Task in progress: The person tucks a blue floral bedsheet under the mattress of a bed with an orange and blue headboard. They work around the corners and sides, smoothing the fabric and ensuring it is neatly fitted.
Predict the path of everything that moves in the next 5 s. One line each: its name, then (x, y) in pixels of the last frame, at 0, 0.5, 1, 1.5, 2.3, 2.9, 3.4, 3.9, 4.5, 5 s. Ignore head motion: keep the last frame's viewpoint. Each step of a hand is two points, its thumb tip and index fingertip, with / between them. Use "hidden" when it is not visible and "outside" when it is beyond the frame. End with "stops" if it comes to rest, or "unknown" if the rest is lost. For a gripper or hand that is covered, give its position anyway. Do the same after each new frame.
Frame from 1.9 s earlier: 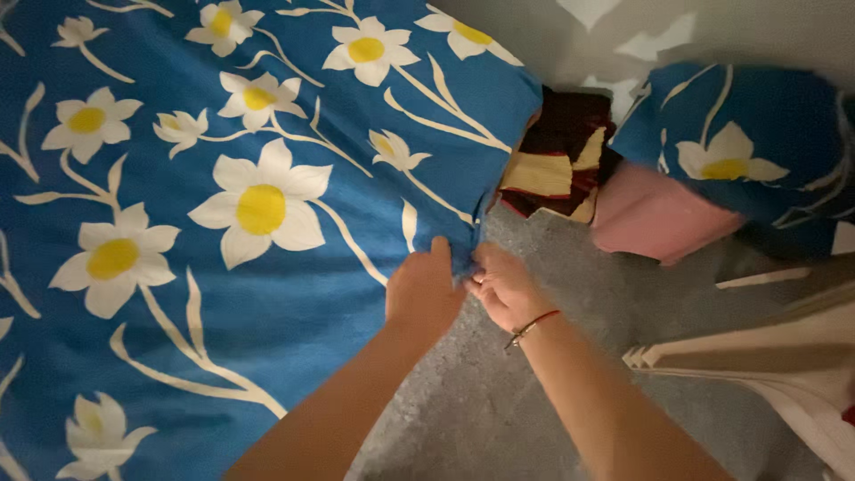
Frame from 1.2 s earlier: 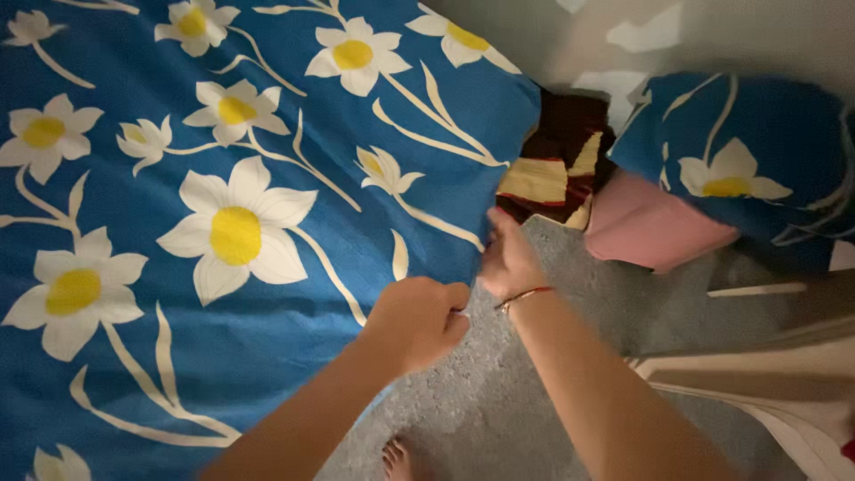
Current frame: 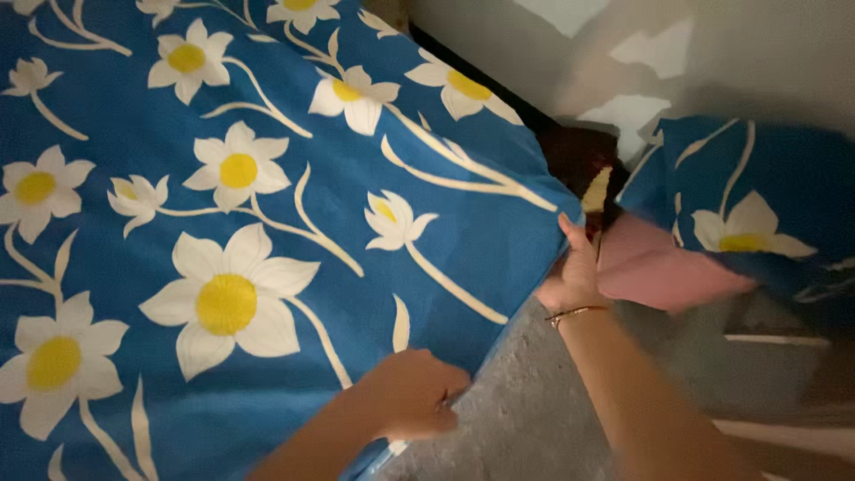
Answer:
blue floral bedsheet: (240, 234) (220, 263) (205, 261) (193, 259) (176, 256) outside stops
left hand: (444, 417)/(443, 406) (417, 457)/(424, 452) (395, 428)/(397, 420) (390, 437)/(383, 422) (395, 404)/(390, 391) (416, 321)/(396, 281) (400, 169)/(345, 127) outside outside outside
right hand: (559, 212)/(544, 209) (554, 177)/(537, 187) (543, 145)/(542, 149) (567, 89)/(551, 95) (556, 101)/(555, 105) (495, 108)/(490, 115) (440, 74)/(423, 79) outside outside outside

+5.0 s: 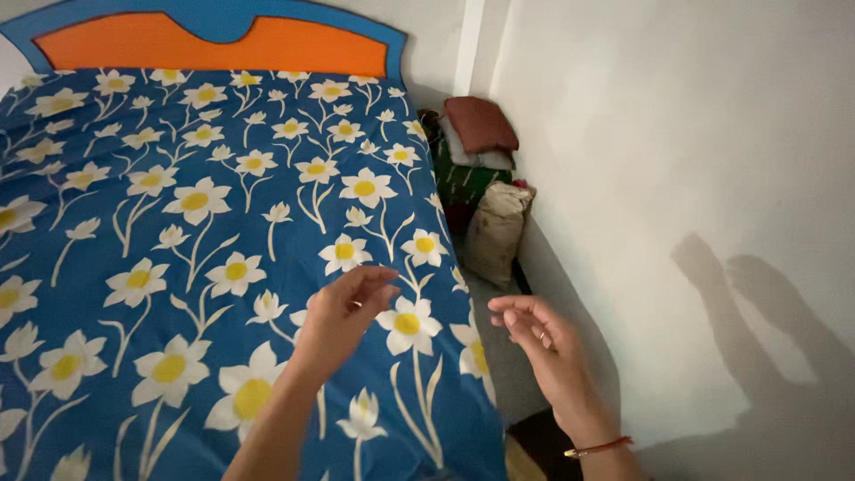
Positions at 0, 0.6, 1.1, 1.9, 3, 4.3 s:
left hand: (389, 293)/(393, 272) (445, 246)/(447, 231) (440, 207)/(440, 188) (455, 128)/(450, 112) (378, 45)/(375, 34) outside
right hand: (507, 309)/(494, 306) (563, 242)/(547, 226) (552, 186)/(533, 175) (529, 102)/(514, 103) (438, 29)/(427, 32) outside

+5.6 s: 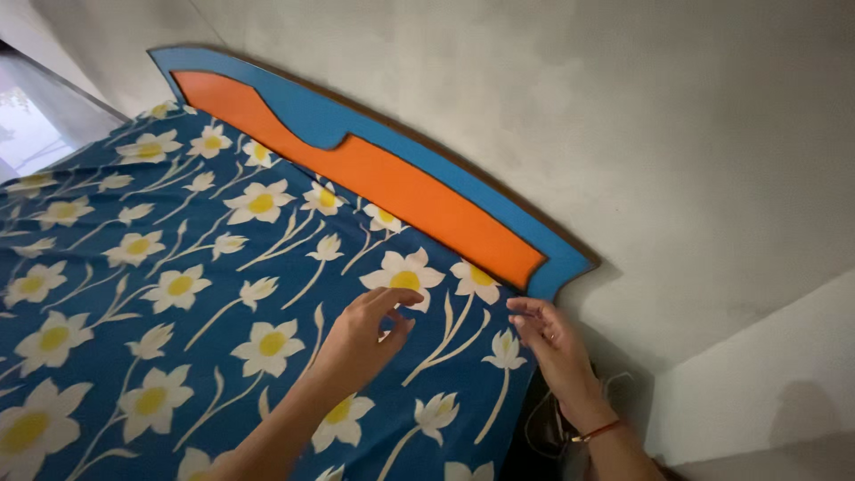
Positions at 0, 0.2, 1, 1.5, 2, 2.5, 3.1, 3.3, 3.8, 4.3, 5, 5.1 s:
blue floral bedsheet: (227, 314) (227, 314) (227, 314) (227, 314) (227, 314) (227, 314) (309, 302) (308, 304) (311, 301) (318, 295) stops
left hand: (409, 321)/(419, 299) (423, 324)/(431, 300) (400, 396)/(406, 349) (394, 404)/(385, 351) (395, 396)/(388, 350) (394, 384)/(390, 339) (392, 390)/(387, 340) (390, 388)/(387, 337) (392, 391)/(387, 339) (390, 391)/(387, 338) (387, 375)/(392, 329) (388, 388)/(388, 340)
right hand: (518, 315)/(508, 305) (513, 308)/(507, 301) (482, 333)/(484, 326) (479, 330)/(489, 319) (469, 344)/(491, 319) (472, 337)/(498, 325) (497, 333)/(497, 332) (498, 334)/(499, 334) (499, 337)/(496, 332) (502, 331)/(493, 330) (504, 327)/(506, 338) (500, 328)/(505, 344)

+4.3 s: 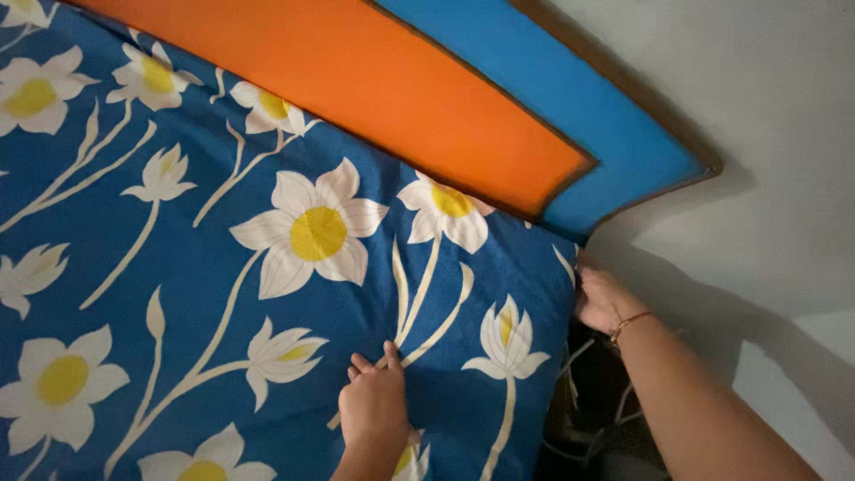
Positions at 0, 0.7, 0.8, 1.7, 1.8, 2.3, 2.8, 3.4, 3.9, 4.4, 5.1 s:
blue floral bedsheet: (247, 274) (248, 281) (249, 277) (263, 283) (263, 281) (260, 282) (252, 283) (249, 280) (259, 267) (254, 270) (249, 278)
left hand: (413, 446)/(384, 340) (400, 410)/(388, 324) (408, 433)/(386, 339) (392, 408)/(388, 331) (390, 408)/(388, 331) (395, 399)/(392, 329) (406, 418)/(393, 335) (405, 397)/(395, 336) (396, 374)/(395, 334) (400, 385)/(387, 326) (385, 398)/(388, 362)
right hand: (573, 261)/(555, 258) (578, 256)/(579, 268) (571, 261)/(578, 278) (619, 267)/(629, 280) (615, 273)/(631, 279) (607, 252)/(608, 260) (630, 258)/(635, 285) (637, 187)/(638, 218) (621, 226)/(620, 255) (600, 236)/(607, 242) (561, 236)/(562, 235)

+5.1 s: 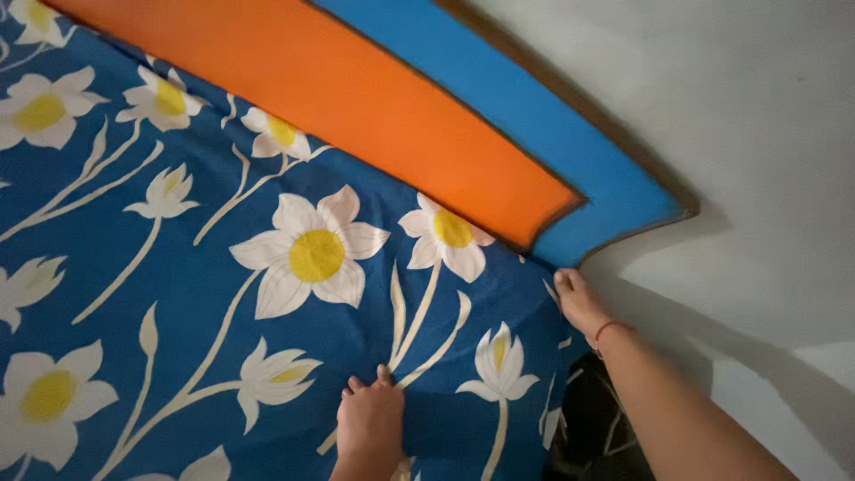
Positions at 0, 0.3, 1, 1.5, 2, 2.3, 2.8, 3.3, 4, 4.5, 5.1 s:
blue floral bedsheet: (254, 287) (255, 290) (258, 283) (255, 277) (251, 279) (229, 266) (169, 244) (134, 245) (136, 254) (126, 262) (91, 266)
left hand: (378, 418)/(383, 382) (383, 405)/(379, 360) (378, 397)/(377, 349) (378, 397)/(375, 364) (386, 385)/(383, 360) (390, 381)/(386, 354) (400, 374)/(391, 353) (398, 385)/(392, 371) (391, 406)/(387, 393) (381, 386)/(381, 390) (377, 383)/(378, 385)
right hand: (557, 272)/(557, 271) (562, 278)/(567, 297) (563, 288)/(582, 307) (566, 255)/(581, 287) (523, 271)/(546, 311) (467, 324)/(508, 346) (429, 402)/(463, 420) (439, 339)/(453, 335) (445, 231)/(465, 201) (440, 232)/(453, 236) (388, 247)/(404, 261)

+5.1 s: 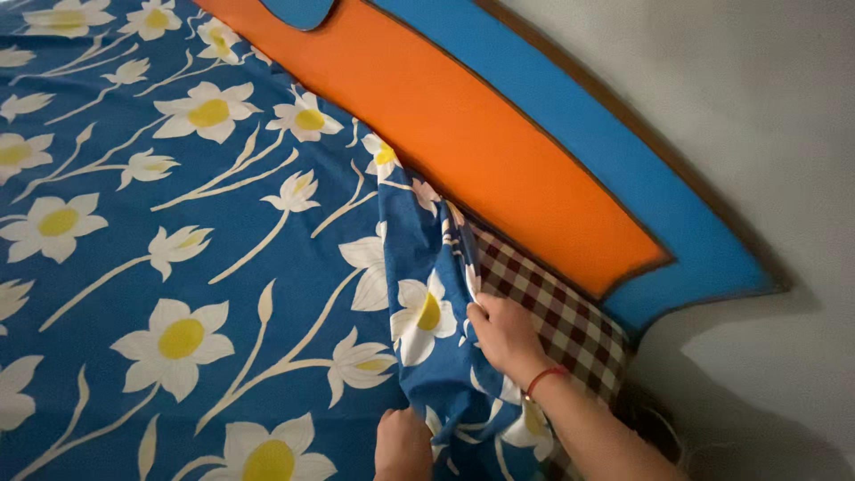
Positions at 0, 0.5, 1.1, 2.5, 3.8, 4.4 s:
blue floral bedsheet: (240, 261) (197, 261) (126, 283) (60, 270) (60, 270) (11, 271)
left hand: (419, 436)/(419, 439) (418, 427)/(422, 418) (365, 442)/(353, 388) (300, 370)/(297, 331) (310, 352)/(248, 316) (231, 341)/(231, 332)
right hand: (469, 303)/(479, 320) (377, 451)/(400, 452) (445, 358)/(460, 350) (511, 350)/(470, 286) (454, 312)/(398, 267) (429, 289)/(381, 263)

